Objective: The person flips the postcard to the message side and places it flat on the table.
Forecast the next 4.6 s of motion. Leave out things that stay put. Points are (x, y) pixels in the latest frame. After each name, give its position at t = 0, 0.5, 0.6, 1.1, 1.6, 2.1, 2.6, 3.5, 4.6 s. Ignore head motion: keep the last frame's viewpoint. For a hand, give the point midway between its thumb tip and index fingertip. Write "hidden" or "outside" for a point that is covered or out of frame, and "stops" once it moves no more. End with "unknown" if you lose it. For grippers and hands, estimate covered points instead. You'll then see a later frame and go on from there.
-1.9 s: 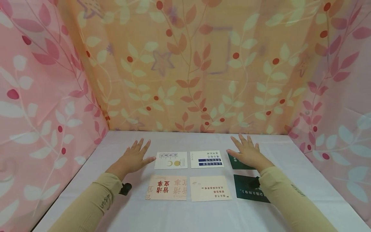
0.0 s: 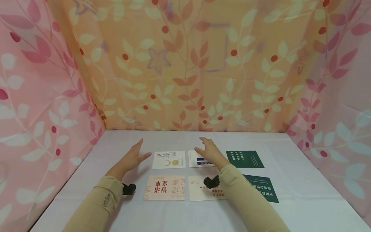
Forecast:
left hand: (145, 146) (146, 146) (146, 147) (147, 150) (145, 153) (146, 154) (148, 153) (149, 153) (152, 156)
right hand: (197, 143) (189, 147) (188, 148) (187, 151) (187, 154) (187, 156) stops

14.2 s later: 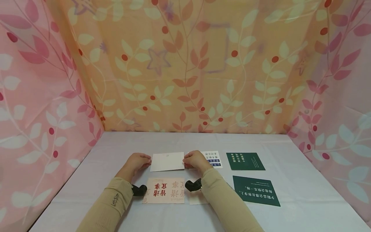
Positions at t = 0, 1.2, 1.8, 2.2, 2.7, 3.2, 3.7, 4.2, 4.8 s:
left hand: (149, 160) (150, 158) (158, 155) (164, 154) (171, 152) (180, 153) (184, 154) stops
right hand: (182, 161) (186, 157) (196, 154) (203, 152) (212, 151) (218, 152) (220, 153) stops

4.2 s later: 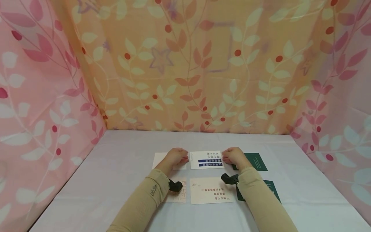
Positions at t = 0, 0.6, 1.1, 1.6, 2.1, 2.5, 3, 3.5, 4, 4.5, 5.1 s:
white postcard with blue text stripes: (206, 160) (206, 160) (206, 161) (206, 160) (205, 159) (205, 159) (203, 157) (202, 154) (203, 153) (202, 151) (203, 149)

